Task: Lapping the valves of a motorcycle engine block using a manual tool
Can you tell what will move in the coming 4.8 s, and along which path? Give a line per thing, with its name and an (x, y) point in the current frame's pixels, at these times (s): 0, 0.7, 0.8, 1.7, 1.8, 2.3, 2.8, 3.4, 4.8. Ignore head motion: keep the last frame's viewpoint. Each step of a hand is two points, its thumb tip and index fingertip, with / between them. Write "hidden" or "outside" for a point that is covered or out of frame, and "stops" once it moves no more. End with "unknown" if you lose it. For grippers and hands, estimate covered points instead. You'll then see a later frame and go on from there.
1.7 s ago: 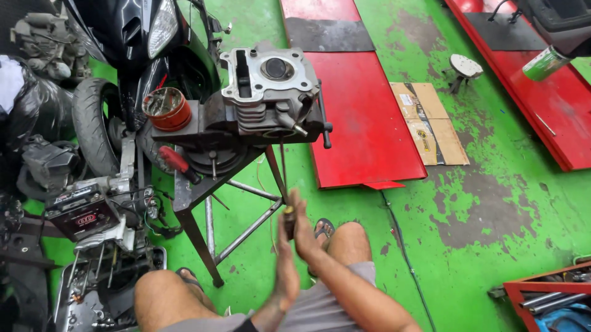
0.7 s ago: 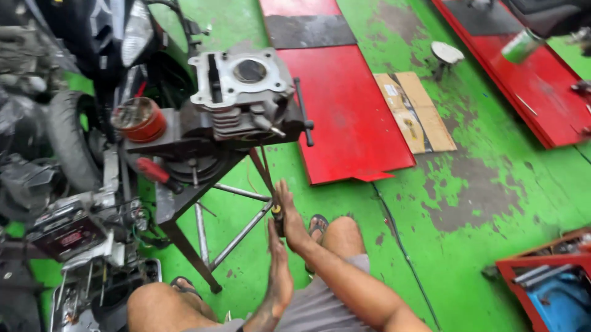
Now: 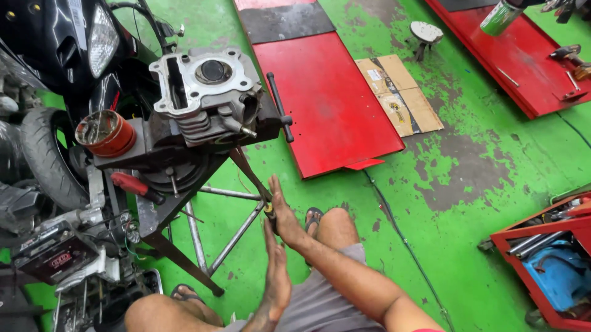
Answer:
lapping tool with black and yellow handle: (269, 208) (268, 213) (255, 218) (265, 214) (264, 218) (247, 227) (268, 215) (260, 218) (250, 225)
left hand: (268, 246)/(263, 213) (265, 245)/(262, 219) (248, 236)/(250, 214) (258, 245)/(256, 221) (257, 248)/(255, 223) (233, 235)/(232, 212) (267, 249)/(260, 225) (254, 247)/(250, 218) (235, 225)/(232, 204)
right hand: (275, 202)/(269, 182) (275, 201)/(269, 183) (269, 222)/(262, 199) (273, 207)/(254, 208) (277, 212)/(269, 194) (270, 240)/(256, 217) (282, 212)/(271, 193) (278, 227)/(266, 206) (281, 185)/(270, 165)

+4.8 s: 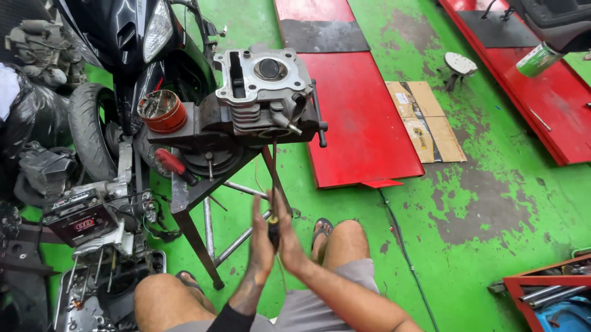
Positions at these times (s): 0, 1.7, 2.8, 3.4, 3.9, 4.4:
lapping tool with black and yellow handle: (272, 219) (288, 212) (288, 212) (264, 222) (285, 215) (285, 213)
left hand: (259, 216)/(256, 196) (282, 240)/(281, 219) (282, 242)/(278, 220) (238, 218)/(238, 201) (277, 243)/(279, 217) (277, 240)/(278, 217)
right hand: (309, 185)/(299, 164) (307, 186)/(303, 173) (306, 191)/(297, 178) (282, 256)/(272, 224) (302, 205)/(290, 192) (296, 211)/(299, 190)

